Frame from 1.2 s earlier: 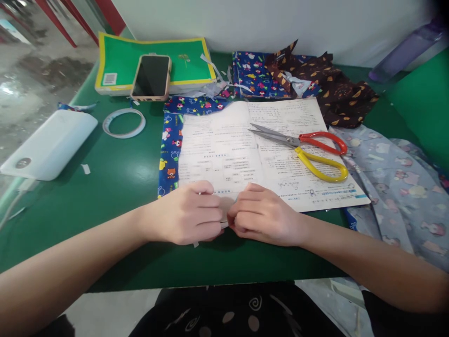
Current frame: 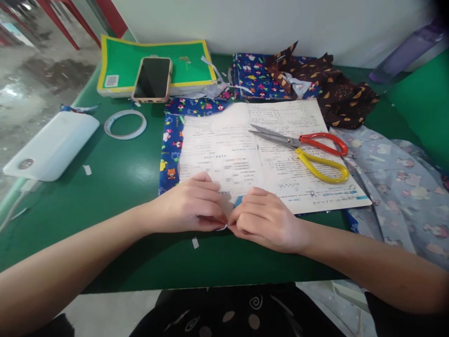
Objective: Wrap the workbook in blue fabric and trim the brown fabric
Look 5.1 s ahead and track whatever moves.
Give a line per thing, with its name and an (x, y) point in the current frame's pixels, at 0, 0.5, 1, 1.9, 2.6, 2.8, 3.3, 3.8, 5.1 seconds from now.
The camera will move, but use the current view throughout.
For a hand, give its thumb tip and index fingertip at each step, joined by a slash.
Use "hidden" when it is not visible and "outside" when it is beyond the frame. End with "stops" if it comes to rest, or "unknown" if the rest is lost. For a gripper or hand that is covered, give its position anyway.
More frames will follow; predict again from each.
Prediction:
left hand: (224, 222)/(224, 222) (224, 223)/(222, 224) (223, 222)/(221, 224) (220, 218)/(217, 224) (227, 217)/(223, 217) (225, 220)/(216, 214) (212, 221)/(204, 223) (213, 222)/(201, 230) (216, 222)/(209, 222)
right hand: (233, 220)/(246, 233) (232, 220)/(247, 233) (232, 220)/(244, 233) (232, 223)/(242, 232) (232, 221)/(241, 230) (231, 222)/(239, 231) (232, 220)/(245, 231) (227, 219)/(227, 221) (226, 225)/(226, 227)

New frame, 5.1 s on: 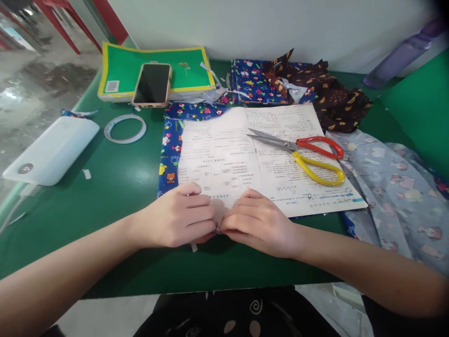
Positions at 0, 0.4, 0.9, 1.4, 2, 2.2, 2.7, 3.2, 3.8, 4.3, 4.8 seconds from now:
left hand: (214, 226)/(207, 225) (214, 226)/(203, 231) (211, 226)/(198, 231) (211, 229)/(198, 234) stops
right hand: (224, 229)/(224, 230) (223, 229)/(225, 232) (223, 230)/(225, 233) (222, 233)/(225, 235) (222, 232)/(225, 235) (222, 232)/(226, 236) (222, 236)/(230, 241) (224, 232)/(227, 240) (223, 231)/(227, 239) stops

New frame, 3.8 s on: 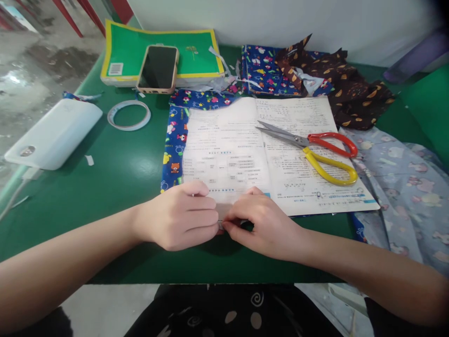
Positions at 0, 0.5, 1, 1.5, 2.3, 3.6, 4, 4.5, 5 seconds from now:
left hand: (218, 224)/(199, 230) (217, 224)/(202, 228) (217, 226)/(202, 229) (219, 225)/(201, 229) (219, 223)/(200, 231) (216, 224)/(202, 232) (219, 219)/(209, 224) (218, 221)/(206, 226) (221, 223)/(211, 225)

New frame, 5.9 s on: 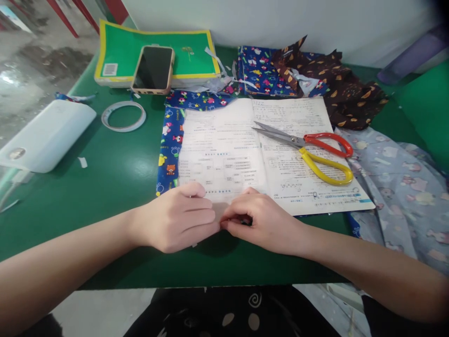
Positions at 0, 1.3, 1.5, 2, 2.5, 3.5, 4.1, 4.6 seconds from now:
right hand: (228, 224)/(226, 231) (229, 227)/(231, 233) (230, 227)/(234, 232) (229, 225)/(231, 234) (228, 224)/(229, 232) (228, 224)/(233, 230) (233, 222)/(238, 223) (237, 228)/(240, 234)

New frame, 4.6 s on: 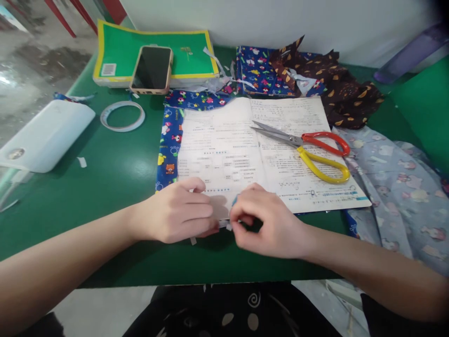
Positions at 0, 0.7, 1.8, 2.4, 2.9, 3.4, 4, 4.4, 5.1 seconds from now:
white tape backing strip: (229, 226) (214, 268) stops
left hand: (216, 222)/(203, 226) (217, 225)/(208, 225) (216, 232)/(213, 218) (212, 213)/(204, 215) (211, 204)/(195, 208) (213, 201)/(200, 203) (211, 200)/(198, 201) (211, 199)/(196, 200) (212, 193)/(191, 198)
right hand: (236, 225)/(239, 231) (233, 255)/(229, 249) (230, 224)/(227, 221) (244, 216)/(245, 220) (245, 214)/(249, 220) (243, 215)/(239, 218) (233, 233)/(221, 215) (228, 233)/(220, 212) (225, 239)/(218, 213)

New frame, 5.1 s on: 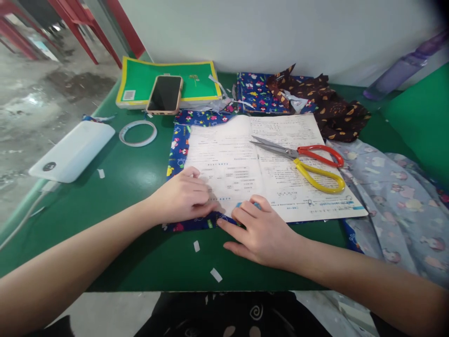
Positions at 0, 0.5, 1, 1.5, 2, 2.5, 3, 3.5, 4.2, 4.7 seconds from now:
blue cartoon-print fabric cover: (178, 159) (169, 174) stops
smartphone in a beige case: (166, 95) (166, 95) (166, 95) (163, 91) (198, 93) (227, 108) (168, 93) (164, 93) stops
left hand: (215, 202)/(196, 206) (196, 174)/(181, 190) (175, 121)/(147, 89) (176, 105)/(146, 97) (208, 117)/(187, 101) (226, 134)/(210, 108) (183, 112)/(155, 99) (177, 113)/(135, 83) (202, 148)/(206, 126) (194, 183)/(195, 181)
right hand: (227, 245)/(220, 221) (239, 240)/(230, 220) (243, 219)/(233, 214) (212, 197)/(189, 188) (231, 100)/(221, 101) (247, 99)/(243, 109) (233, 102)/(222, 113) (225, 101)/(218, 111) (288, 178)/(282, 173) (202, 263)/(191, 253)

